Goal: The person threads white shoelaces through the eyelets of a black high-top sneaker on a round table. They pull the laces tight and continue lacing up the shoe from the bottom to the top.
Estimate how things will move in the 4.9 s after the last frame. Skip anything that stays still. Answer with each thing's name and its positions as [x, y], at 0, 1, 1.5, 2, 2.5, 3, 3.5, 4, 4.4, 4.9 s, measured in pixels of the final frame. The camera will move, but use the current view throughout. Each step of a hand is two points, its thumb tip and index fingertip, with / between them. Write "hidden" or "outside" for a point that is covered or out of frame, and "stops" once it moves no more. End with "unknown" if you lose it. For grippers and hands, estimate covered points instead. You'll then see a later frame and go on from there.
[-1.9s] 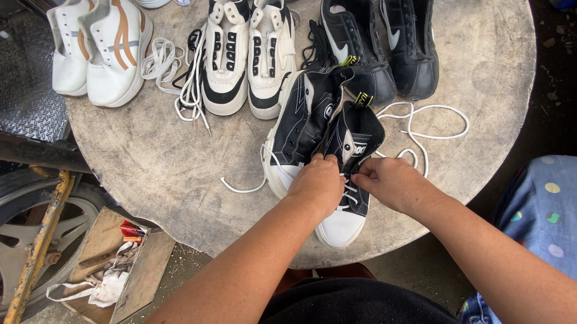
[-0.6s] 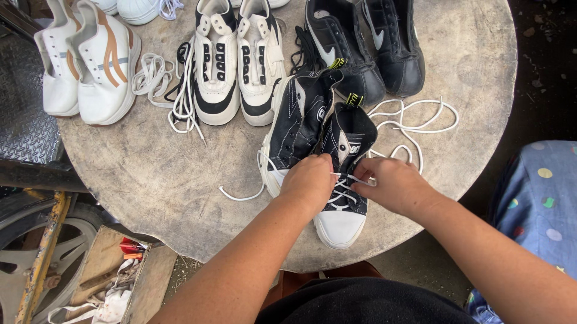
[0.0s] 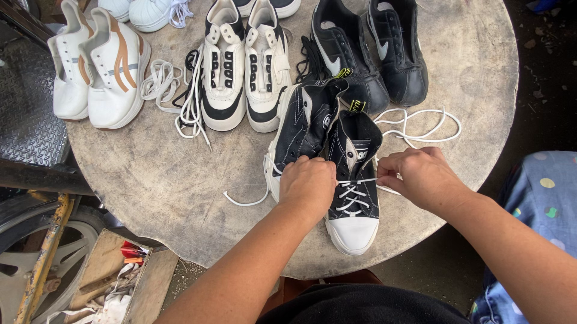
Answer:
left hand: [330, 180]/[328, 183] [330, 202]/[334, 190] [350, 199]/[341, 187] [334, 202]/[336, 189] [340, 208]/[332, 192] [343, 210]/[333, 199] [335, 208]/[330, 200] [343, 202]/[332, 191] [344, 206]/[331, 190] [331, 199]/[332, 188]
right hand: [379, 187]/[387, 185] [367, 199]/[367, 194] [363, 199]/[365, 189] [366, 197]/[369, 194] [365, 195]/[369, 194] [368, 206]/[370, 205] [373, 210]/[375, 200] [367, 201]/[366, 197] [363, 196]/[364, 194] [364, 195]/[364, 194]

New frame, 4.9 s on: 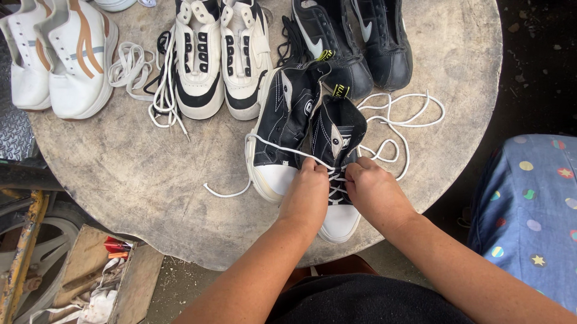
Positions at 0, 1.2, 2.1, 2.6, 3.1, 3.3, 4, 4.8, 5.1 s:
white shoelace: [336, 175] [342, 174] [341, 176] [339, 175] [345, 172] [342, 172] [346, 174] [360, 169] [350, 160]
left hand: [317, 186]/[318, 175] [338, 178]/[324, 170] [332, 176]/[325, 173] [320, 179]/[322, 167] [340, 167]/[327, 170] [334, 150]/[329, 161] [314, 161]/[307, 171] [362, 152]/[343, 112] [351, 149]/[347, 161]
right hand: [351, 182]/[351, 180] [350, 176]/[356, 175] [354, 176]/[358, 173] [354, 172]/[360, 170] [357, 175]/[356, 165] [357, 173]/[359, 159] [379, 174]/[383, 166] [377, 105]/[384, 124] [373, 124]/[380, 138]

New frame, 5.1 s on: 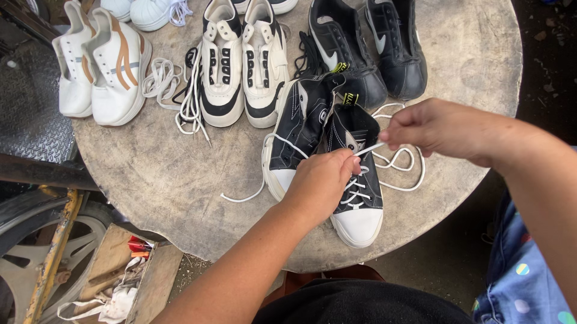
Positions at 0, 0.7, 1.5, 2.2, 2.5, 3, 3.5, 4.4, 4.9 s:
white shoelace: [358, 169] [352, 169] [365, 173] [354, 179] [353, 184] [354, 185] [348, 185] stops
left hand: [359, 158]/[355, 170] [351, 173]/[356, 187] [347, 179]/[361, 157] [342, 155]/[331, 150] [339, 158]/[342, 164] [326, 157]/[332, 158] [328, 156]/[334, 158] [332, 155]/[336, 161] [340, 179]/[336, 175]
right hand: [381, 136]/[388, 149] [343, 162]/[358, 189] [398, 39]/[391, 46] [360, 148]/[360, 149] [362, 164]/[357, 158] [361, 173]/[358, 166] [354, 180]/[352, 176] [354, 178]/[353, 172] [353, 176]/[353, 171]

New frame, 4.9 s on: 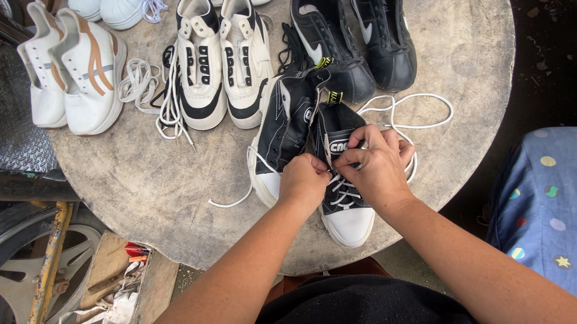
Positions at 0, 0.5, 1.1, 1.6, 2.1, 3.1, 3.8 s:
black high-top sneaker with white toe cap: [343, 175] [339, 176] [336, 177] [342, 177] [340, 177] [319, 181] [317, 180]
white shoelace: [339, 180] [338, 178] [333, 175] [334, 177] [334, 177] [334, 177] [324, 184]
left hand: [327, 176]/[324, 172] [308, 163]/[306, 167] [107, 91]/[100, 111] [333, 164]/[321, 156] [324, 168]/[321, 170] [300, 157]/[301, 147] [337, 132]/[326, 149]
right hand: [340, 172]/[340, 167] [346, 158]/[344, 153] [356, 161]/[347, 157] [361, 161]/[348, 156] [358, 163]/[348, 159] [348, 175]/[342, 172] [322, 164]/[330, 164]

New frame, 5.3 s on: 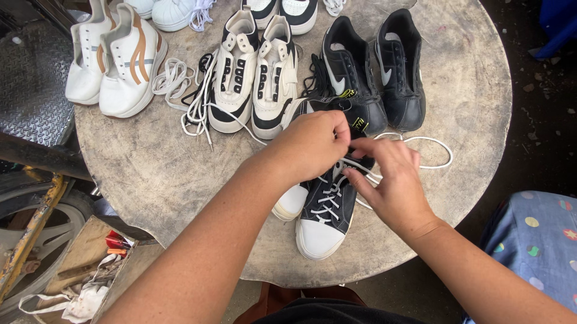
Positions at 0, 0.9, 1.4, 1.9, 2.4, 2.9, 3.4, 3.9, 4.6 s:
black high-top sneaker with white toe cap: [332, 192] [336, 191] [344, 189] [347, 189] stops
white shoelace: [338, 178] [345, 186] [353, 188] [356, 191] [357, 193] [355, 190] [350, 187] stops
left hand: [337, 144]/[340, 143] [352, 150]/[351, 157] [350, 167]/[351, 167] [348, 181]/[346, 180] [350, 181]/[346, 182] [357, 184]/[352, 178] [354, 179]/[353, 179] stops
right hand: [350, 172]/[356, 151] [371, 172]/[369, 161] [369, 172]/[379, 164] [373, 169]/[367, 170] [374, 168]/[367, 173] [366, 184]/[362, 183] [357, 187]/[358, 191] [362, 187]/[362, 189] [358, 185]/[360, 186]

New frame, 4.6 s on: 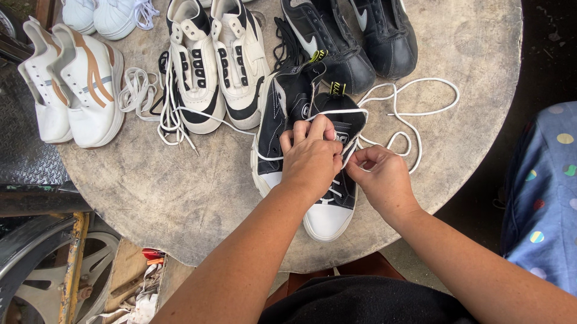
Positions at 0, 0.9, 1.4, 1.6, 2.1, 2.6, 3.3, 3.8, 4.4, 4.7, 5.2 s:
black high-top sneaker with white toe cap: [334, 169] [328, 169] [336, 171] [334, 172] [335, 172] [329, 173] [334, 172] [327, 179] [328, 175] [330, 182] [322, 179]
white shoelace: [347, 162] [347, 162] [338, 172] [336, 172] [359, 166] [348, 168] [336, 168] [349, 156] [356, 168] [365, 179] [329, 171]
left hand: [339, 162]/[341, 159] [333, 161]/[336, 159] [325, 151]/[311, 128] [326, 157]/[313, 142] [360, 153]/[369, 150] [317, 169]/[305, 146] [305, 184]/[309, 188] [340, 142]/[344, 145] [356, 176]/[359, 175] [328, 177]/[330, 165] [317, 166]/[321, 159]
right hand: [346, 166]/[350, 166] [399, 168]/[399, 169] [353, 178]/[359, 174] [364, 171]/[368, 168] [374, 181]/[376, 176] [487, 112]/[506, 101] [390, 140]/[397, 137] [349, 73]/[373, 100] outside [348, 72]/[349, 83] [329, 157]/[329, 152]

